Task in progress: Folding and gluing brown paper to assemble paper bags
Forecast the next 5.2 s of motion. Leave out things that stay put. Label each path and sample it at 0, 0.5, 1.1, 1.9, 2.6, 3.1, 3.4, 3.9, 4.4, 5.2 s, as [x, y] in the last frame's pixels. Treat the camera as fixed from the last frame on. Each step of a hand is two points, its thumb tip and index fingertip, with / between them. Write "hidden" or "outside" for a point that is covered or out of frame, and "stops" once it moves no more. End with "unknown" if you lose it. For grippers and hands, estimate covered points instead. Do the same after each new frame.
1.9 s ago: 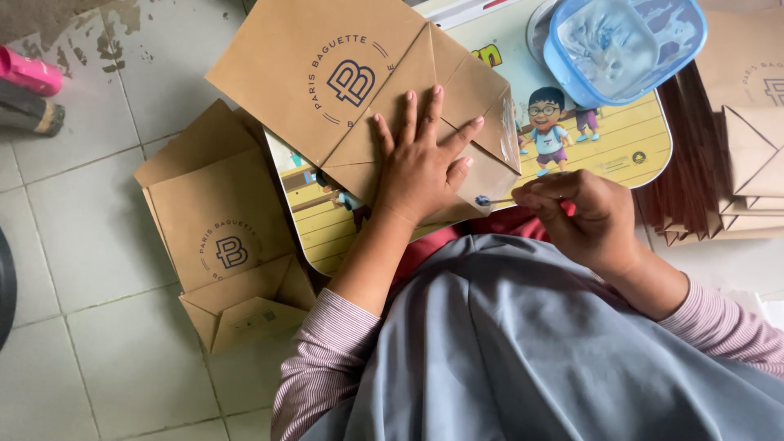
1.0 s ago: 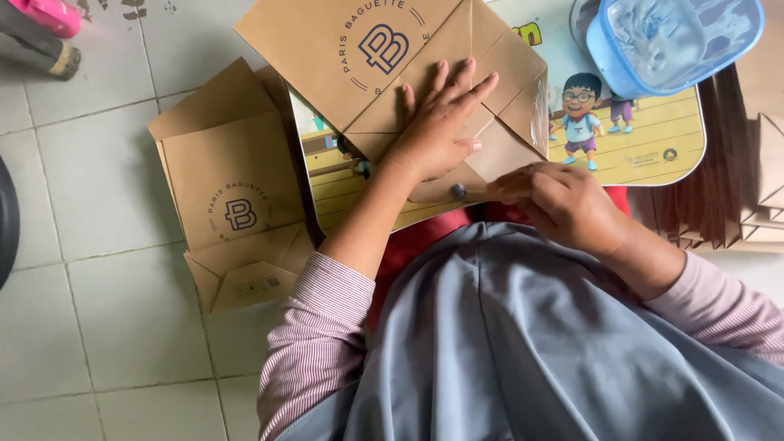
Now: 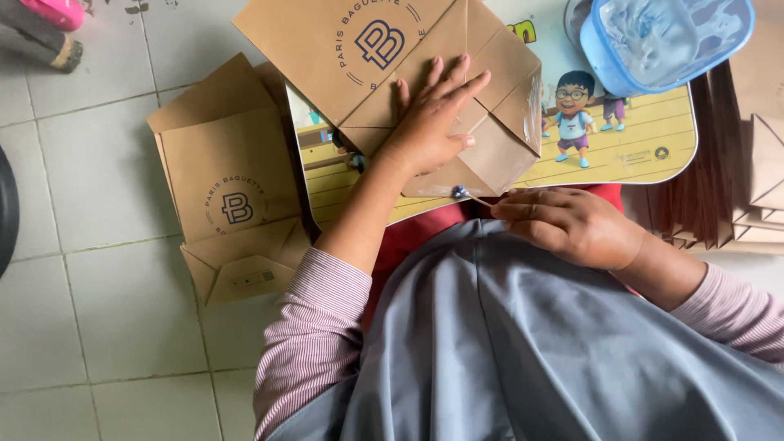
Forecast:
brown Paris Baguette paper bag: [387, 59] [389, 57] [388, 55] [389, 54] [388, 57] [399, 52] [424, 54] [428, 55] [426, 54] [419, 27]
thin glue applicator stick: [480, 201] [560, 175] [550, 91] [560, 76] [565, 151] [629, 126] [682, 64] [678, 72] stops
left hand: [470, 143]/[488, 76] [467, 143]/[494, 95] [468, 143]/[492, 107] [469, 142]/[493, 106] [468, 143]/[493, 106] [461, 149]/[494, 109] [461, 140]/[493, 118] [448, 124]/[482, 85] [416, 239]/[404, 131] [409, 155]/[417, 111]
right hand: [525, 236]/[511, 224] [614, 205]/[604, 204] [581, 106]/[571, 107] [594, 87]/[585, 90] [611, 156]/[604, 158] [676, 132]/[668, 152] [711, 69]/[696, 67] [517, 221]/[514, 121] [515, 202]/[504, 116] [497, 121]/[492, 95]

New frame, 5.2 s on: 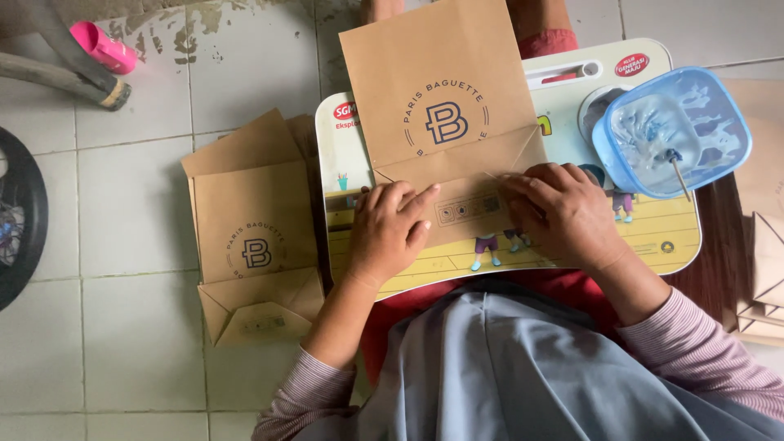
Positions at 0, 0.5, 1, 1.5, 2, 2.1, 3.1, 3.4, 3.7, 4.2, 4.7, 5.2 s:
brown Paris Baguette paper bag: [445, 118] [443, 114] [447, 118] [442, 130] [444, 127] [450, 125] [525, 148] [536, 157] [529, 155] [535, 157] [562, 178] [541, 186]
white tissue cloth: hidden hidden hidden hidden hidden hidden [744, 439] [744, 439] [744, 439] [729, 427] [690, 381] [511, 274]
left hand: [427, 226]/[437, 189] [454, 218]/[439, 184] [460, 252]/[431, 190] [436, 308]/[405, 249] [440, 308]/[408, 249] [443, 307]/[407, 247] [477, 300]/[455, 246] [483, 296]/[471, 262] [530, 302]/[517, 262] [551, 299]/[545, 263] [566, 321]/[569, 292] [509, 289]/[511, 283]
right hand: [511, 205]/[508, 182] [490, 201]/[492, 178] [551, 240]/[542, 206] [553, 240]/[541, 213] [412, 293]/[394, 207] [415, 294]/[399, 215] [592, 310]/[597, 282] [616, 319]/[615, 285] [720, 362]/[726, 351] [673, 403]/[729, 409] [707, 378]/[718, 375] [519, 329]/[518, 279]

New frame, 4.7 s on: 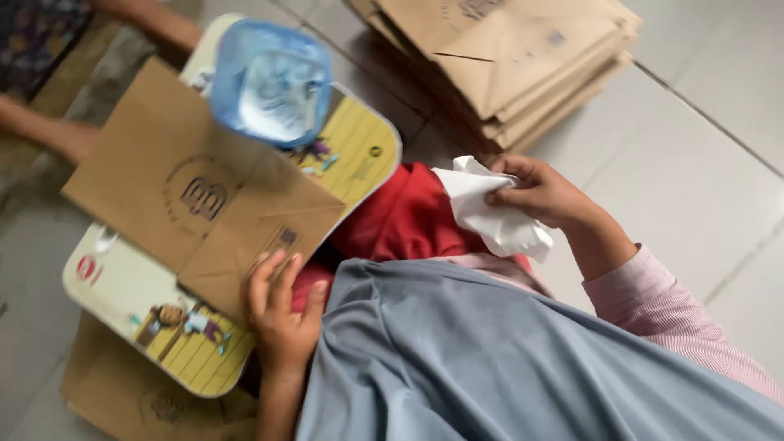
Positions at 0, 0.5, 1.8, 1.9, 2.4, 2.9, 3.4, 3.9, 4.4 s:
brown Paris Baguette paper bag: [200, 192] [172, 224] [162, 208] [163, 210] [152, 217] [134, 222] [130, 225] [126, 219] [140, 216]
white tissue cloth: [490, 208] [264, 282] [258, 187] [264, 184] [227, 199] [262, 237] [201, 304] [189, 328] [114, 366]
left hand: [318, 282]/[297, 261] [289, 286]/[295, 275] [292, 302]/[266, 287] [281, 303]/[262, 286] [259, 300]/[183, 276] [259, 303]/[181, 278] [249, 327]/[193, 311] [222, 324]/[206, 309] [234, 300]/[169, 286]
right hand: [488, 199]/[495, 188] [277, 329]/[243, 296] [290, 199]/[275, 194] [297, 194]/[270, 187] [282, 220]/[239, 206] [300, 244]/[291, 240] [242, 318]/[229, 316] [222, 340]/[212, 334] [306, 215]/[278, 165]

